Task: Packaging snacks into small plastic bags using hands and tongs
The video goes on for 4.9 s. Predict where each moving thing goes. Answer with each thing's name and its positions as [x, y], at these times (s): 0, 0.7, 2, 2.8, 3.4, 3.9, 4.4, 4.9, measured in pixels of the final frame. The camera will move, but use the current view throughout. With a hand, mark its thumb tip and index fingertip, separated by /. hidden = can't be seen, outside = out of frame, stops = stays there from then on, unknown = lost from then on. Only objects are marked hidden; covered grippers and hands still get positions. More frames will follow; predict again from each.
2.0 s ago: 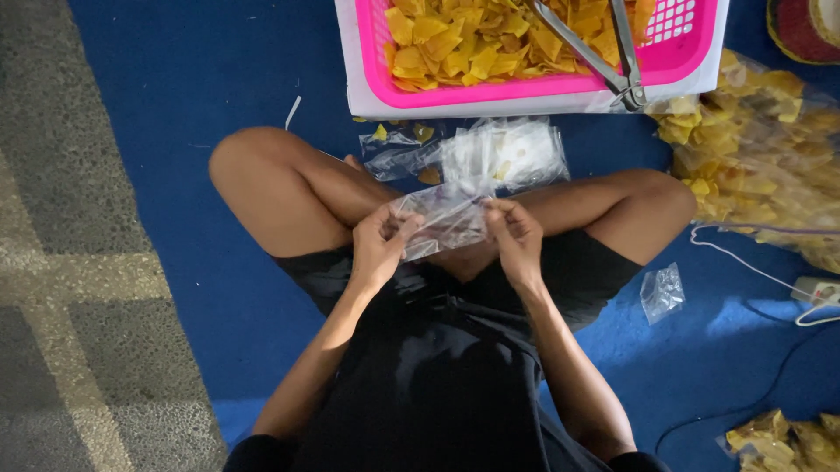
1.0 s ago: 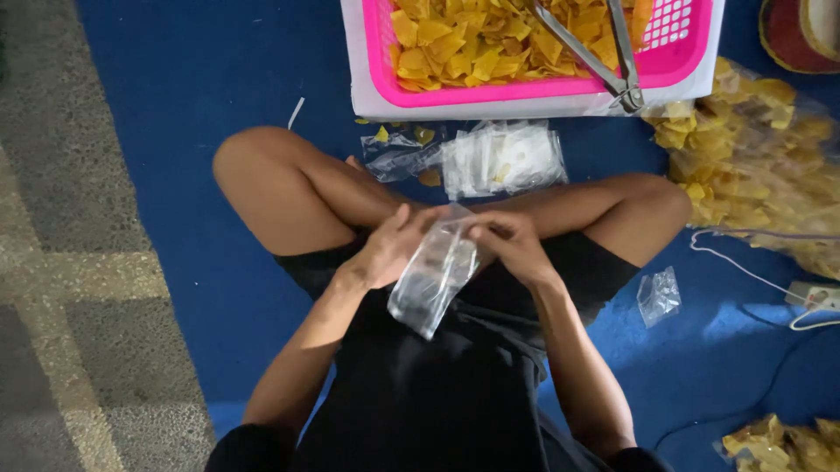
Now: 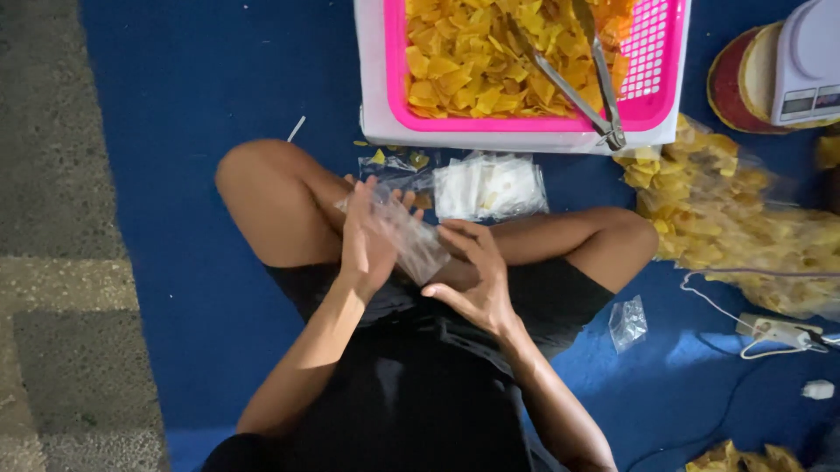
small clear plastic bag: [398, 233] [365, 242] [358, 227] [358, 115] [346, 124] [406, 159] [350, 133] [348, 139]
metal tongs: [581, 76] [566, 71] [508, 108] [590, 156] [500, 213] [456, 206] [564, 198] [581, 111]
left hand: [350, 196]/[369, 180] [296, 198]/[333, 191] [285, 188]/[322, 188] [252, 92]/[329, 72] [263, 92]/[313, 73] [335, 116]/[366, 84] [247, 115]/[307, 101] [248, 117]/[304, 100]
right hand: [419, 295]/[440, 229] [532, 112]/[595, 89] [524, 135]/[530, 115] [601, 208]/[620, 170] [546, 269]/[550, 236] [488, 262]/[490, 222] [568, 231]/[578, 199] [585, 144]/[604, 110]

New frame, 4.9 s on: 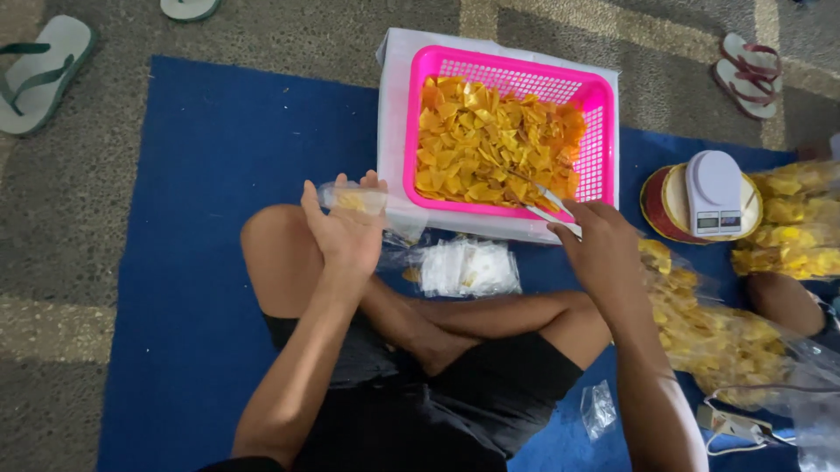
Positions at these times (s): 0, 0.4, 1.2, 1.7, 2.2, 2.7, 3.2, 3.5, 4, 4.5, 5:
small clear plastic bag: [371, 210] [374, 211] [367, 200] [387, 175] [395, 185] [390, 196] [368, 199] [370, 200] [373, 203] [370, 203] [370, 192]
metal tongs: [546, 205] [536, 191] [540, 184] [521, 240] [482, 245] [487, 247] [506, 158] [490, 146] [479, 143] [484, 140] [506, 180]
left hand: [301, 182]/[338, 178] [305, 184]/[340, 179] [301, 172]/[341, 167] [322, 147]/[360, 140] [354, 152]/[374, 141] [330, 159]/[360, 162] [313, 167]/[343, 173] [310, 166]/[339, 175] [313, 167]/[343, 176] [308, 170]/[340, 175] [304, 161]/[340, 164]
right hand: [552, 225]/[564, 203] [542, 212]/[552, 188] [546, 208]/[560, 195] [549, 279]/[553, 241] [516, 283]/[517, 249] [509, 278]/[514, 246] [516, 182]/[526, 159] [491, 168]/[503, 144] [482, 165]/[494, 144] [486, 160]/[498, 144] [524, 212]/[532, 198]

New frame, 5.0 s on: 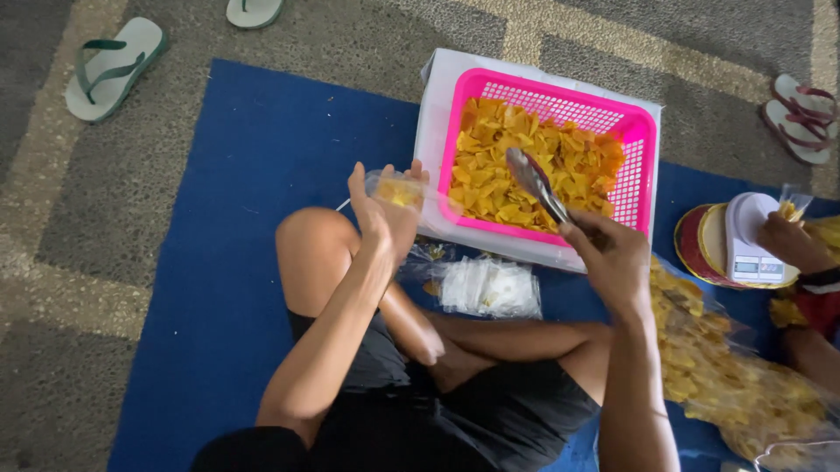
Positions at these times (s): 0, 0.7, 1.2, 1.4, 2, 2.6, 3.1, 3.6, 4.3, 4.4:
small clear plastic bag: [411, 197] [432, 217] [422, 214] [393, 208] [396, 226] [394, 228] [400, 225] stops
metal tongs: [546, 197] [490, 251] [494, 260] [537, 246] [528, 137] [532, 153] [582, 198] stops
left hand: [354, 161]/[384, 168] [382, 171]/[407, 170] [361, 189]/[400, 187] [349, 192]/[380, 182] [350, 192]/[388, 186] [348, 192]/[384, 188] [353, 187]/[391, 182] stops
right hand: [562, 229]/[571, 217] [511, 279]/[518, 255] [502, 285]/[513, 256] [555, 290]/[563, 256] [537, 160]/[544, 146] [539, 177]/[545, 166] [586, 225]/[603, 215] [588, 231]/[603, 215] [585, 228]/[597, 212] [589, 224]/[602, 212]

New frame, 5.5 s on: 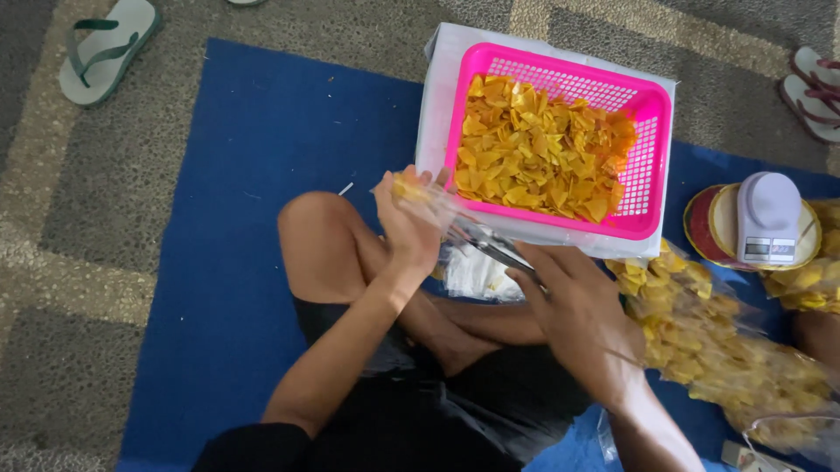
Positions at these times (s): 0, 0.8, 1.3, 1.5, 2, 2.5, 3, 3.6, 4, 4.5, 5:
small clear plastic bag: [430, 207] [405, 203] [400, 206] [399, 202] [411, 186] [421, 191] [452, 210] [404, 206] stops
metal tongs: [483, 243] [561, 172] [550, 154] [566, 165] [566, 207] [535, 259] [496, 252] [566, 208] [539, 178] [533, 182] [526, 187]
left hand: [380, 171]/[411, 172] [353, 169]/[385, 172] [350, 176]/[379, 174] [350, 171]/[384, 171] [364, 162]/[391, 162] [381, 163]/[407, 160] [415, 178]/[440, 163] [360, 173]/[392, 174] stops
right hand: [514, 271]/[517, 249] [564, 200]/[579, 184] [557, 180]/[570, 169] [566, 190]/[582, 179] [592, 250]/[593, 231] [560, 300]/[571, 264] [522, 282]/[527, 249] [569, 228]/[586, 206] [549, 203]/[561, 178] [539, 206]/[552, 183] [532, 209]/[542, 182]

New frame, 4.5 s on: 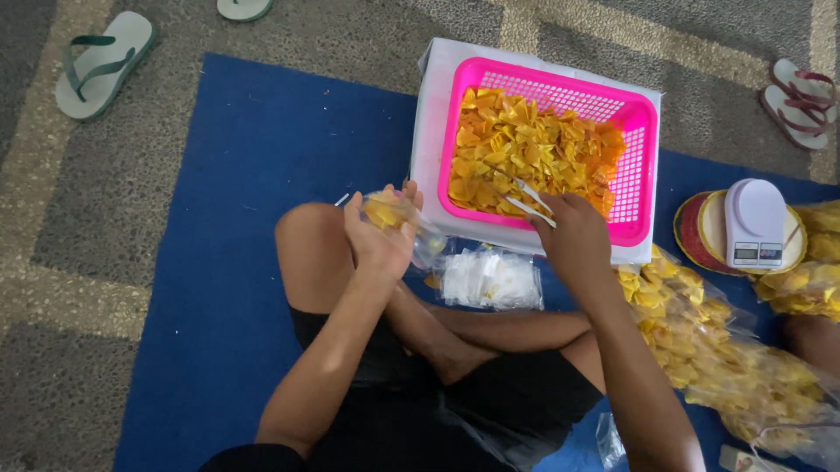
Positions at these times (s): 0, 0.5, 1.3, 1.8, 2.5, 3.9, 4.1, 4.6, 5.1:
metal tongs: [524, 197] [518, 202] [539, 216] [488, 274] [488, 275] [516, 203] [528, 204] [540, 228] [482, 263]
right hand: [530, 220]/[542, 198] [524, 223]/[533, 197] [551, 243]/[563, 225] [518, 307]/[522, 273] [510, 308]/[516, 269] [532, 223]/[542, 205] [543, 224]/[549, 209] [567, 266]/[571, 239] [505, 295]/[509, 263]

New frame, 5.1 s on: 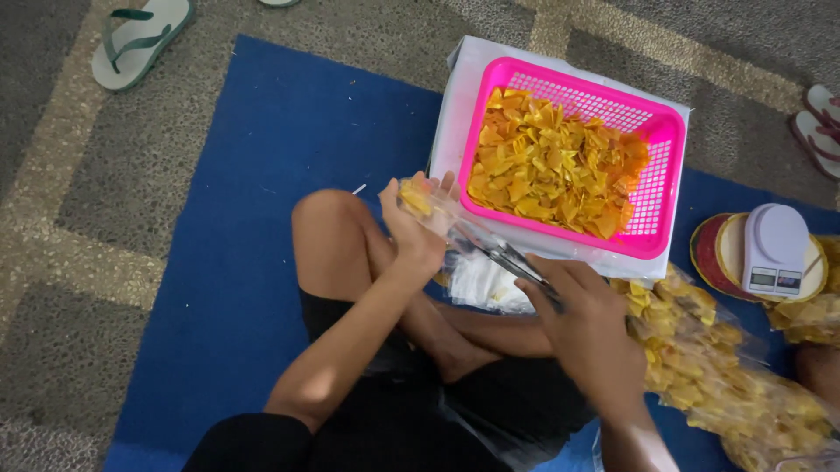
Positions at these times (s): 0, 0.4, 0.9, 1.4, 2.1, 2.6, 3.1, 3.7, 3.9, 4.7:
small clear plastic bag: [434, 212] [435, 215] [411, 214] [413, 215] [425, 205] [444, 220] [409, 213] stops
metal tongs: [504, 256] [482, 253] [538, 202] [533, 189] [532, 276] [494, 254] [553, 275] [562, 187] [559, 183] [583, 187]
left hand: [391, 182]/[421, 180] [393, 188]/[417, 181] [364, 187]/[396, 187] [365, 186]/[392, 189] [377, 177]/[406, 170] [410, 201]/[432, 179] [371, 196]/[394, 192] [372, 189]/[394, 194] [373, 190]/[394, 196] [372, 186]/[398, 189]
right hand: [525, 289]/[531, 258] [496, 287]/[505, 253] [549, 228]/[560, 204] [541, 213]/[549, 195] [556, 315]/[560, 282] [510, 284]/[520, 256] [559, 298]/[571, 259] [559, 208]/[578, 188] [557, 205]/[573, 188] [588, 212]/[603, 202]

